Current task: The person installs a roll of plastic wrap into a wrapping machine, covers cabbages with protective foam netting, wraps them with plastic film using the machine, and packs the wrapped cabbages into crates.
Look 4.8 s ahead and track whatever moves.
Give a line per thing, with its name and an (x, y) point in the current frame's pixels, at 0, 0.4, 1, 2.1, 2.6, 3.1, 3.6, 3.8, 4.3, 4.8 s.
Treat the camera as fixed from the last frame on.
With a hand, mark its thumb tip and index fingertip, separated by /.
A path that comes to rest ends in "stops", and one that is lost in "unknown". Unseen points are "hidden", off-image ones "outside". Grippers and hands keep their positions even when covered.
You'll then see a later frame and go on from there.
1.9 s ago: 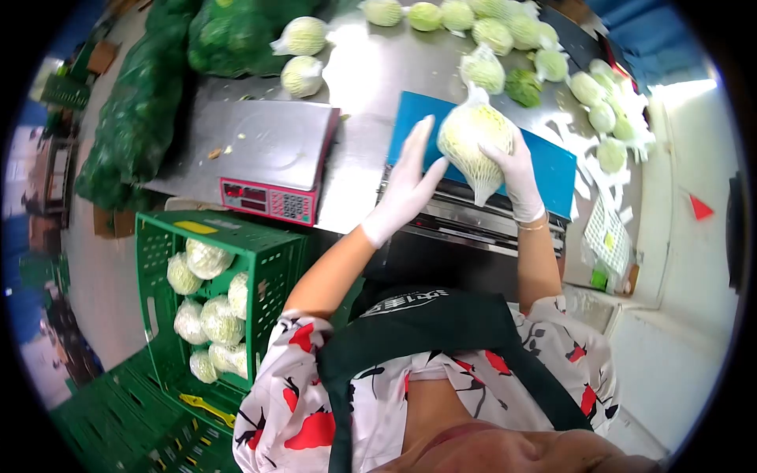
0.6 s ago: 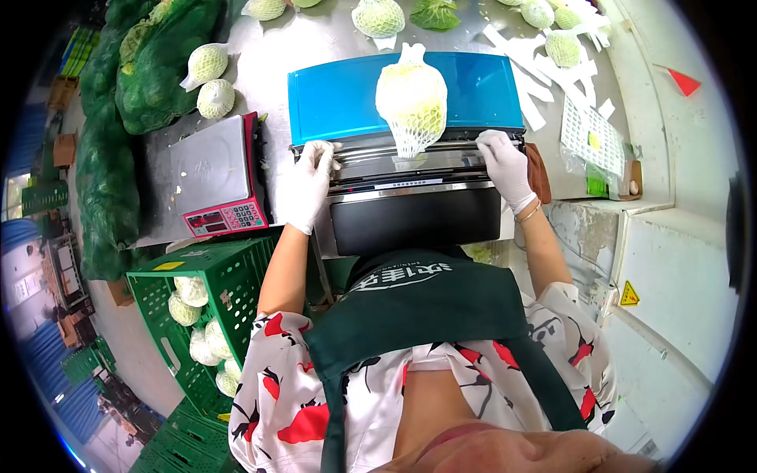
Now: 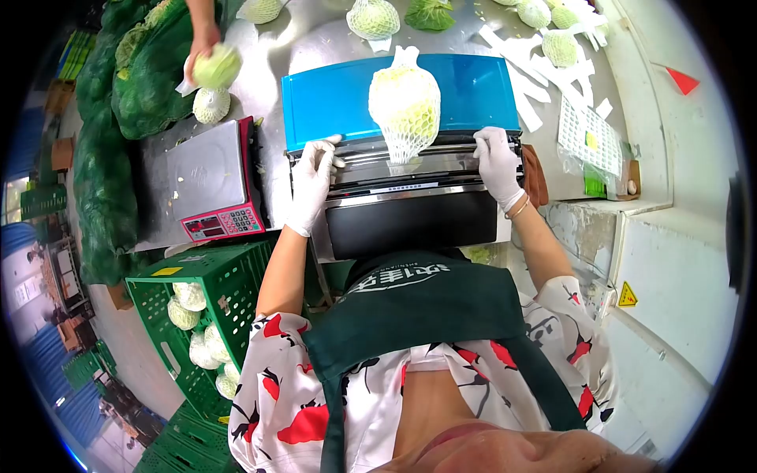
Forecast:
cabbage in white foam net: (405, 104) (405, 104) (407, 90) (416, 238) (438, 252) (361, 286) (247, 424) (338, 403) stops
green plastic crate: (201, 329) (201, 329) (201, 329) (201, 329) (201, 329) (201, 329) (201, 329) (201, 329) (231, 342) (245, 382)
clear plastic wrap film: (408, 163) (412, 201) (406, 110) (411, 243) hidden hidden hidden hidden hidden hidden
left hand: (332, 150)/(333, 153) (317, 197)/(319, 200) (403, 112)/(379, 63) (335, 242)/(345, 227) (401, 258)/(402, 251) (303, 297)/(336, 281) (230, 438)/(227, 424) (232, 439)/(223, 440) (241, 429)/(243, 425) (264, 460)/(267, 457)
right hand: (479, 139)/(478, 138) (501, 200)/(501, 206) (417, 117)/(415, 75) (492, 220)/(487, 238) (413, 248)/(412, 247) (369, 239)/(361, 232) (260, 315)/(265, 314) (204, 339)/(207, 333) (154, 273)/(160, 266) (155, 344)/(160, 343)

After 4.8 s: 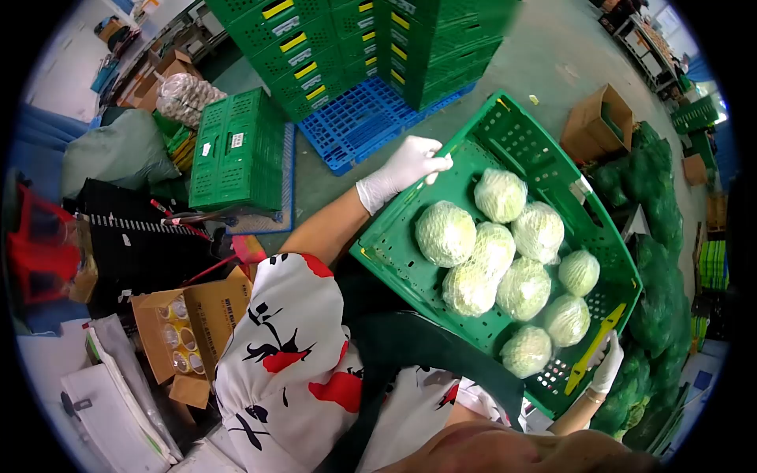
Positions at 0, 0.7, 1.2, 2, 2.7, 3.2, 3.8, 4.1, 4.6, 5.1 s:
green plastic crate: (503, 254) (315, 123) (321, 147) (350, 121) (357, 108) stops
green folding plastic crate: hidden (505, 296) (505, 296) (505, 296) (505, 296) (505, 296) (524, 285) (529, 282) (544, 288) (536, 283)
left hand: (451, 162)/(446, 171) (208, 107)/(209, 110) (239, 153)/(239, 154) (306, 139)/(304, 143) (346, 135)/(347, 138) (307, 171)/(309, 176) (472, 315)/(482, 315) (510, 303)/(527, 281) (518, 336)/(505, 335) (497, 307)/(496, 301)
right hand: (613, 333)/(606, 344) (423, 62)/(426, 68) (388, 100)/(390, 105) (385, 76)/(387, 73) (372, 158)/(377, 163) (427, 232)/(435, 232) (525, 285)/(535, 288) (581, 265)/(588, 266) (535, 309)/(540, 307) (517, 334)/(528, 338)

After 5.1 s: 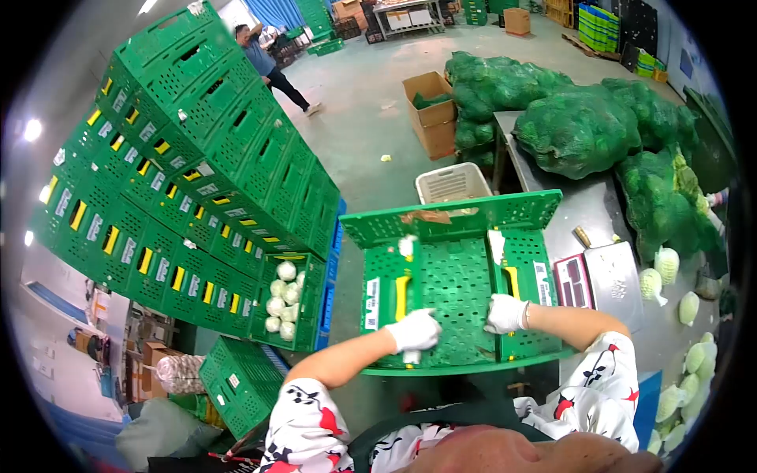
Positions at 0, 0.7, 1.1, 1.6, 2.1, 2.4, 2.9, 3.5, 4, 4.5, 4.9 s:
green folding plastic crate: (455, 287) (485, 289) stops
cabbage in white foam net: (651, 284) (651, 284) (651, 284) (651, 284) (651, 284) (641, 288) (675, 303) (640, 320) (658, 350) (625, 466) (623, 462)
left hand: (433, 339)/(428, 336) (474, 376)/(484, 354) (474, 356)/(478, 345) (602, 409)/(616, 401) (655, 280)/(644, 276) (652, 288)/(637, 276) (670, 311)/(672, 287) (629, 327)/(614, 295) (660, 352)/(655, 330) (634, 466)/(640, 444) (608, 424)/(626, 400)
right hand: (486, 331)/(502, 321) outside outside unknown

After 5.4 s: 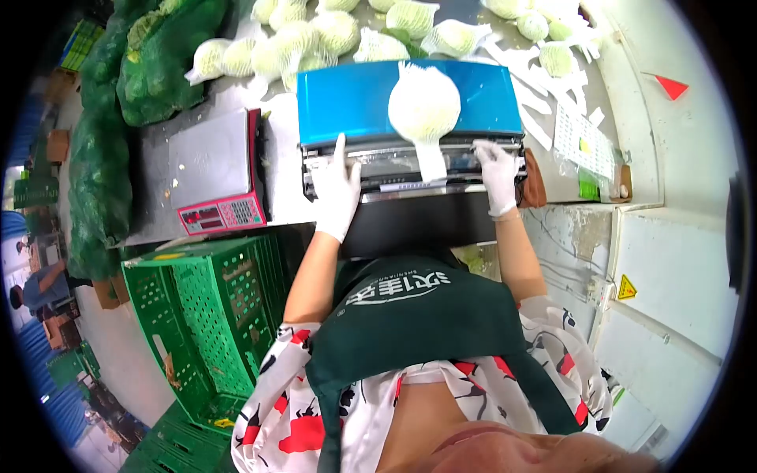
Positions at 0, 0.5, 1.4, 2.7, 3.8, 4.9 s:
cabbage in white foam net: (423, 105) (423, 105) (419, 235) (405, 277) hidden (184, 308)
cabbage in white foam net: hidden hidden hidden hidden (508, 16) (397, 96)
clear plastic wrap film: (408, 163) (450, 73) (426, 226) hidden hidden (413, 158)
left hand: (357, 164)/(341, 134) (410, 117)/(360, 43) (409, 225)/(412, 242) (418, 238)/(444, 231) (268, 100)/(264, 93) (338, 166)/(313, 140)
right hand: (478, 149)/(475, 144) (505, 123)/(501, 72) (442, 221)/(426, 234) (472, 201)/(470, 197) (532, 22)/(509, 13) (478, 148)/(486, 140)

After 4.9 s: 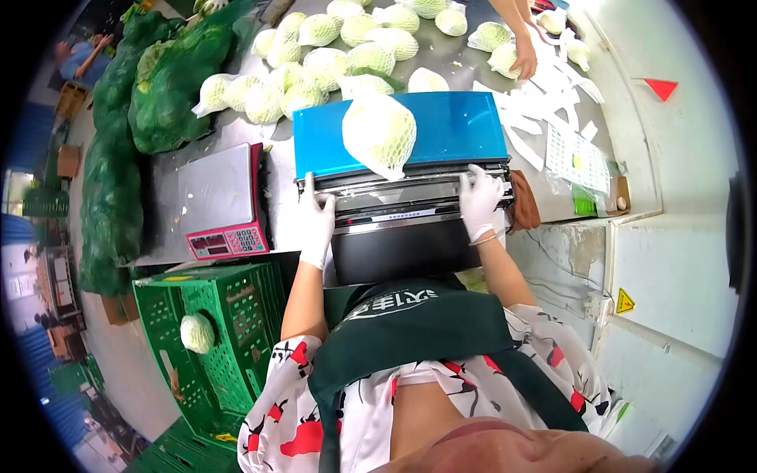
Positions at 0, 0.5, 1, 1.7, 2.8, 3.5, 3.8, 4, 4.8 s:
cabbage in white foam net: (378, 132) (378, 132) (382, 115) (413, 260) (412, 291) (339, 267) (185, 335) (196, 363) (219, 350)
cabbage in white foam net: hidden hidden hidden hidden hidden (418, 27) (418, 27) (421, 25) (233, 150)
clear plastic wrap film: (400, 189) (397, 141) (387, 136) (419, 248) hidden hidden hidden hidden hidden
left hand: (331, 199)/(308, 175) (277, 156)/(278, 137) (381, 141)/(351, 91) (397, 233)/(410, 263) (384, 291)/(386, 284) (295, 237)/(332, 225) (156, 342)/(163, 321) (171, 373)/(178, 355) (219, 163)/(214, 161)
right hand: (464, 175)/(471, 167) (509, 111)/(504, 103) (397, 137)/(392, 82) (429, 233)/(417, 247) (409, 290)/(399, 282) (469, 75)/(474, 77) (416, 20)/(425, 22) (409, 24)/(423, 24) (236, 167)/(232, 130)

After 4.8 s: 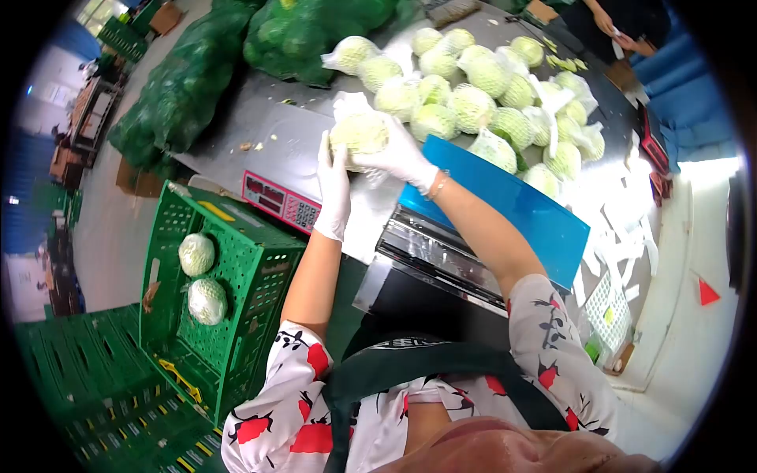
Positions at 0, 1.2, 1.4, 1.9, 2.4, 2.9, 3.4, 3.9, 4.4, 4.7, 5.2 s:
cabbage in white foam net: (358, 135) (489, 196) (523, 231) (516, 227) (516, 227) (491, 294) (441, 333) (423, 348) (431, 365) (332, 298) hidden
clear plastic wrap film: hidden hidden hidden (477, 271) (529, 233) (493, 299) (438, 328) hidden hidden hidden hidden
left hand: (341, 142)/(331, 131) (484, 210)/(459, 167) (515, 241)/(507, 205) (436, 245)/(434, 218) (492, 250)/(516, 171) (487, 314)/(487, 269) (409, 345)/(413, 322) (411, 346)/(405, 353) (459, 338)/(475, 314) (309, 276)/(335, 266) (212, 279)/(189, 269)
right hand: (356, 158)/(370, 115) (519, 195)/(512, 181) (549, 243)/(544, 230) (528, 286)/(535, 279) (538, 268)/(575, 213) (507, 314)/(506, 289) (462, 358)/(458, 350) (438, 357)/(434, 355) (449, 339)/(450, 325) (589, 230)/(603, 226) (533, 149)/(561, 140)

